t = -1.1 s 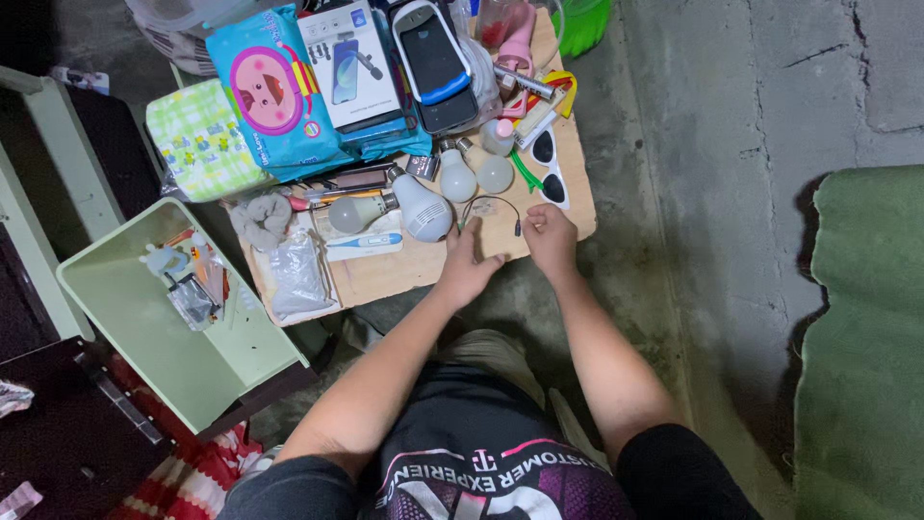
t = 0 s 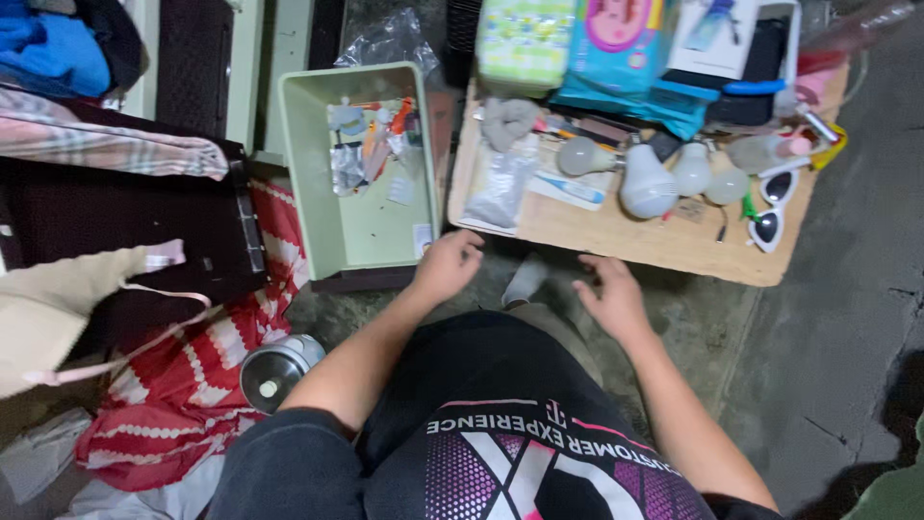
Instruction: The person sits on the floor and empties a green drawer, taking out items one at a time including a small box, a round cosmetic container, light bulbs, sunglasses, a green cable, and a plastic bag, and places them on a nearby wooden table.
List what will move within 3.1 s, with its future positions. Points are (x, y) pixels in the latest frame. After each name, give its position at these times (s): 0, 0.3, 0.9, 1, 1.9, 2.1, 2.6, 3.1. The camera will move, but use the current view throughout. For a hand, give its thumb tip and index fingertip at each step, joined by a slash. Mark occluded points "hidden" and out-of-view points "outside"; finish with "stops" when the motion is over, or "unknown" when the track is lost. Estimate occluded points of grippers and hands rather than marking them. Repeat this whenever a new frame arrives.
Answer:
small clear plastic bag: (348, 168) (348, 168) (357, 169) (368, 176) (418, 264) stops
left hand: (476, 255)/(476, 242) (401, 238)/(390, 213) (402, 214)/(386, 182) (406, 216)/(389, 185) (421, 267)/(424, 263) (426, 267)/(425, 257) (419, 252)/(416, 258) (413, 250)/(417, 252)
right hand: (577, 284)/(583, 257) (477, 290)/(480, 263) (434, 305)/(440, 283) (429, 304)/(436, 284) (444, 278)/(448, 277) (440, 287)/(446, 274) (449, 279)/(452, 280) (457, 283)/(459, 286)

